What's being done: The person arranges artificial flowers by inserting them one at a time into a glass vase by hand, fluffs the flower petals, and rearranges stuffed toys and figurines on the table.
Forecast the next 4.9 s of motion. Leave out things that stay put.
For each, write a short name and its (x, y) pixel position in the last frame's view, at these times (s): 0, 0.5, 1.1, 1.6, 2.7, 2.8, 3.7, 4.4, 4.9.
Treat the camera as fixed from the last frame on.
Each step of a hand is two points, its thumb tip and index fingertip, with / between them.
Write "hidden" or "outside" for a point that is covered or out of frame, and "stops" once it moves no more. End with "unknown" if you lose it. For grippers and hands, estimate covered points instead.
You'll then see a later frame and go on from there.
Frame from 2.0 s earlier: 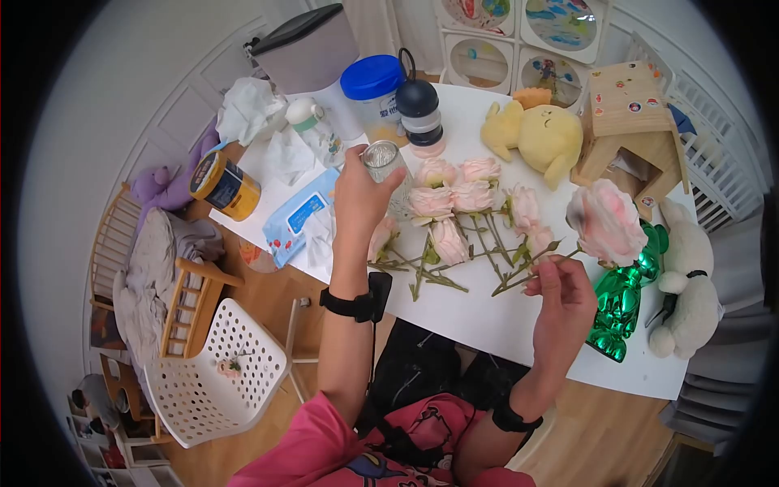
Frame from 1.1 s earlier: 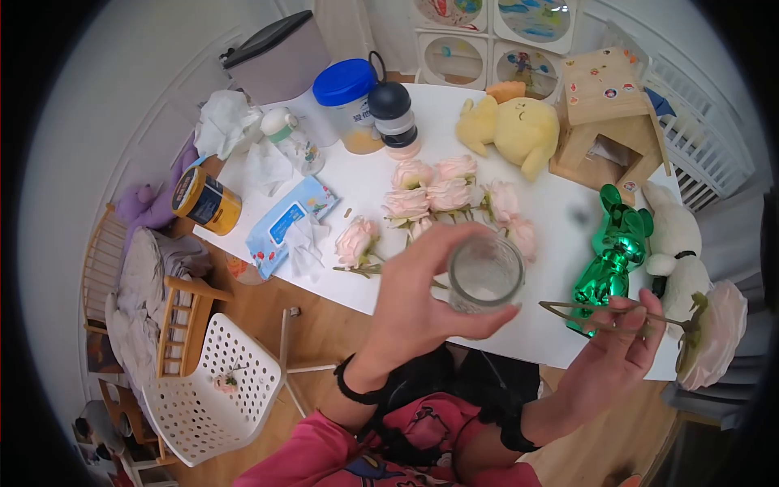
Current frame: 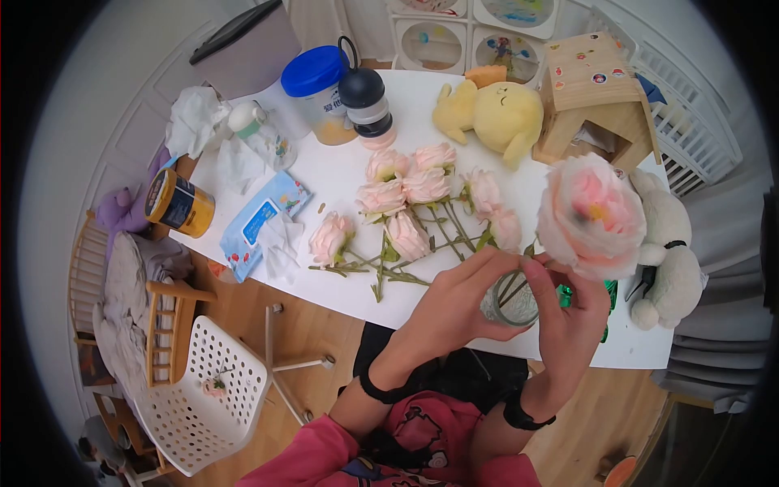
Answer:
clear glass vase: (506, 301) (497, 290) (496, 292) (486, 292) (482, 291) (483, 291) (467, 294) stops
pink artificial rose: (590, 219) (552, 241) (531, 238) (532, 232) (523, 245) (518, 246) (511, 254) stops
pink artificial rose: (407, 235) (407, 235) (407, 235) (407, 235) (407, 235) (407, 235) (407, 235) (398, 219) (349, 183)
left hand: (517, 320)/(522, 263) (513, 316)/(515, 256) (517, 326)/(512, 258) (518, 323)/(511, 266) (508, 297)/(499, 262) (506, 300)/(496, 268) (390, 259)/(375, 252) (382, 247)/(372, 247) (344, 231)/(338, 231)
right hand: (536, 267)/(547, 259) (525, 290)/(533, 263) (519, 277)/(535, 251) (521, 276)/(526, 255) (517, 290)/(530, 252) (512, 290)/(539, 236) (498, 289)/(542, 217) (506, 325)/(567, 213) (578, 279)/(598, 219)

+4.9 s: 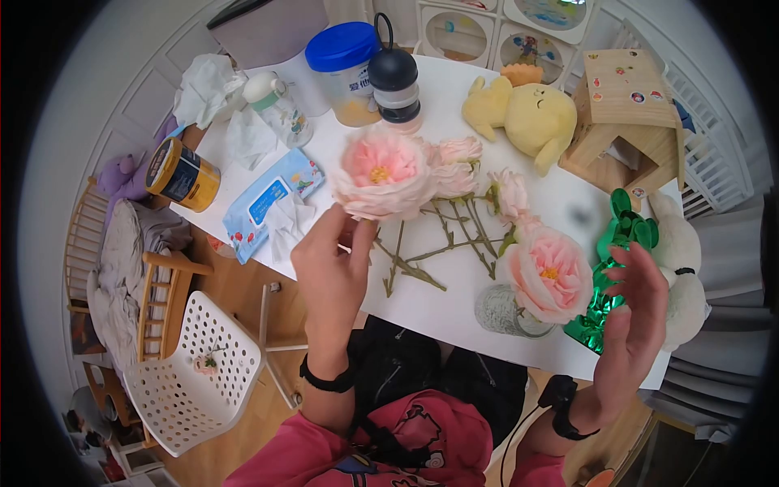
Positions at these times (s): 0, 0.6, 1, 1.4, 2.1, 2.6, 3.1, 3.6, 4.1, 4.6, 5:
pink artificial rose: (548, 273) (548, 273) (548, 273) (546, 275) (546, 262) (550, 264) (621, 258) (631, 258) (600, 258) (599, 262) (598, 270)
pink artificial rose: (382, 173) (220, 201) (323, 212) (358, 224) (428, 218) (421, 227) (387, 222) (543, 218) (535, 238) (538, 248) (530, 260)
left hand: (368, 223)/(361, 222) (284, 249)/(314, 249) (400, 262)/(435, 268) (425, 271)/(453, 261) (474, 269)/(485, 251) (483, 280)/(498, 266) (453, 297)/(481, 292) (508, 283)/(526, 261) (526, 287)/(527, 268) (532, 296)/(534, 269) (527, 308)/(528, 277)
right hand: (619, 309)/(634, 246) (631, 330)/(630, 312) (564, 321)/(605, 298) (530, 313)/(552, 277) (542, 307)/(555, 276) (523, 312)/(543, 275) (584, 278)/(579, 264) (585, 281)/(590, 257) (556, 289)/(564, 268) (554, 293)/(559, 271) (547, 300)/(561, 271)

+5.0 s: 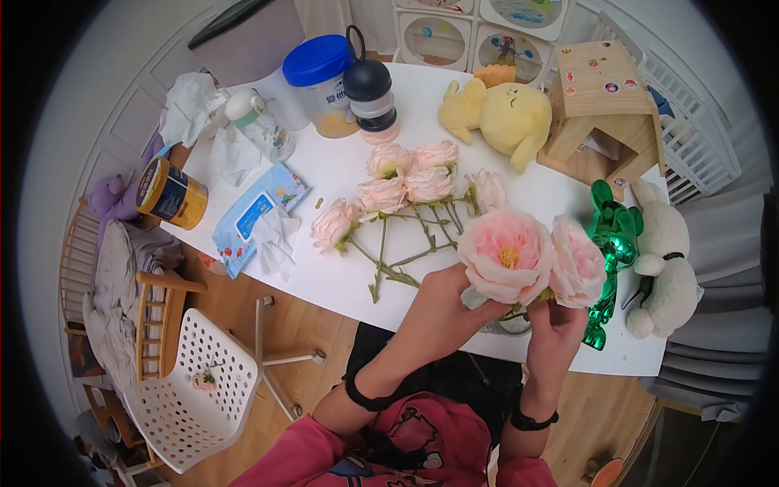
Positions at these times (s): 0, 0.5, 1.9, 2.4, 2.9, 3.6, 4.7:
pink artificial rose: (576, 261) (565, 274) (547, 287) stops
pink artificial rose: (505, 256) (496, 286) (482, 322) stops
pink artificial rose: (381, 195) (381, 195) (371, 175) (516, 237) (685, 403) (606, 372) (594, 307)
left hand: (507, 303)/(506, 273) (502, 321)/(502, 284) (381, 244)/(376, 250) (389, 299)/(410, 311) (462, 411)/(470, 397) (506, 318)/(503, 284) (507, 313)/(514, 287)
right hand: (528, 295)/(541, 265) (525, 306)/(545, 270) (519, 348)/(537, 306) (561, 393)/(571, 361) (604, 403)/(604, 391) (544, 331)/(553, 311) (531, 317)/(561, 288)

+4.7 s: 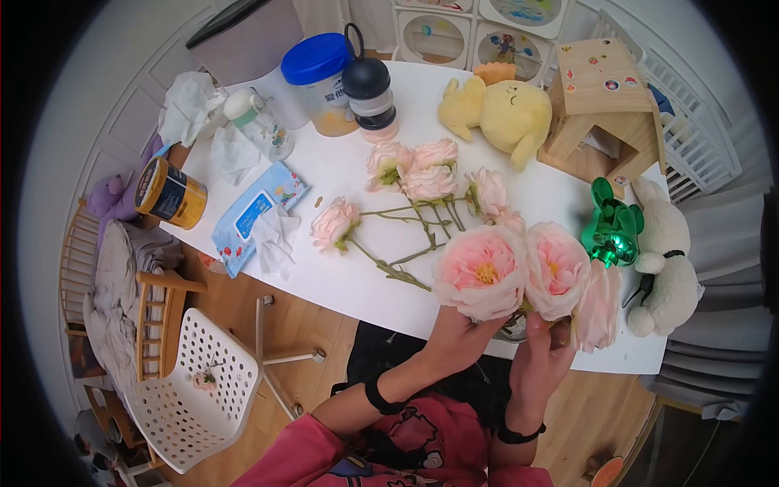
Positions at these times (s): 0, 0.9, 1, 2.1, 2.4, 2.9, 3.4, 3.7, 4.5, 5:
pink artificial rose: (595, 306) (584, 315) (583, 314) (580, 325) stops
pink artificial rose: (335, 223) (335, 223) (335, 223) (335, 223) (334, 224) (314, 201) (348, 297) (459, 406) (641, 439) (654, 423)
left hand: (508, 311)/(514, 285) (509, 317)/(513, 289) (507, 320)/(512, 292) (425, 305)/(418, 274) (375, 259)/(363, 276) (355, 244)/(353, 254) (354, 352)/(367, 341) (418, 417)/(441, 397) (479, 343)/(479, 290) (494, 332)/(500, 296)
right hand: (531, 315)/(561, 287) (536, 328)/(570, 287) (538, 329)/(571, 287) (501, 357)/(532, 302) (484, 353)/(501, 311) (485, 351)/(503, 318) (501, 402)/(518, 368) (447, 436)/(441, 400) (521, 392)/(524, 374) (529, 365)/(547, 346)

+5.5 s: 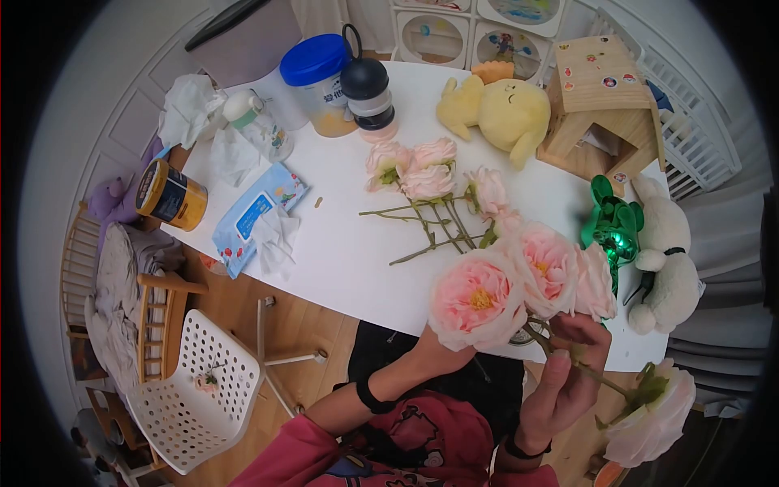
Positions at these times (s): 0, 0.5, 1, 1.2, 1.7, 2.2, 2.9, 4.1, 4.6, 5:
clear glass vase: (519, 332) (523, 334) (528, 336) (530, 336) hidden hidden hidden hidden (524, 318) (524, 319)
pink artificial rose: (651, 414) (649, 392) (631, 368) (638, 359) (618, 338) (619, 346) (614, 372) (613, 351) (592, 293) (588, 311)
left hand: (488, 328)/(510, 309) (498, 329)/(518, 308) (491, 333)/(502, 303) (492, 333)/(502, 299) (495, 356)/(496, 314) (483, 338)/(477, 304) (486, 347)/(480, 301) (487, 343)/(475, 301) (463, 312)/(478, 296) (452, 303)/(470, 289)
right hand: (558, 353)/(555, 340) (557, 328)/(560, 327) (532, 324)/(556, 301) (559, 322)/(576, 289) (548, 320)/(543, 299) (544, 310)/(560, 287) (560, 333)/(573, 323) (546, 326)/(566, 306) (550, 300)/(570, 268) (535, 309)/(568, 271)

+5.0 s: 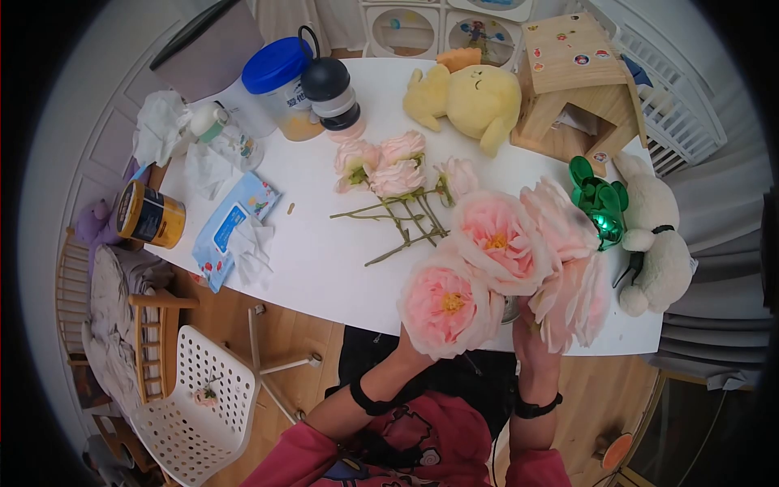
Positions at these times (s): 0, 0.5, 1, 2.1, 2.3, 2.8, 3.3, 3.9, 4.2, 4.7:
pink artificial rose: (572, 301) (569, 302) (543, 344) (526, 352) (529, 352) (506, 343) stops
pink artificial rose: (397, 179) (397, 179) (397, 179) (397, 179) (397, 179) (397, 179) (397, 179) (394, 180) (395, 148) (290, 108)
left hand: (432, 299)/(450, 285) (427, 300)/(455, 294) (458, 322)/(453, 285) (484, 346)/(476, 298) (461, 330)/(457, 279) (418, 236)/(397, 240) (398, 216)/(384, 221) (420, 225)/(412, 234) (408, 207)/(401, 212) (335, 159)/(333, 167)
right hand: (516, 302)/(549, 260) (528, 303)/(545, 262) (571, 323)/(568, 281) (511, 341)/(511, 323) (552, 326)/(555, 295) (489, 344)/(499, 309) (482, 350)/(494, 310) (482, 356)/(494, 322) (485, 349)/(498, 315) (470, 337)/(480, 302)

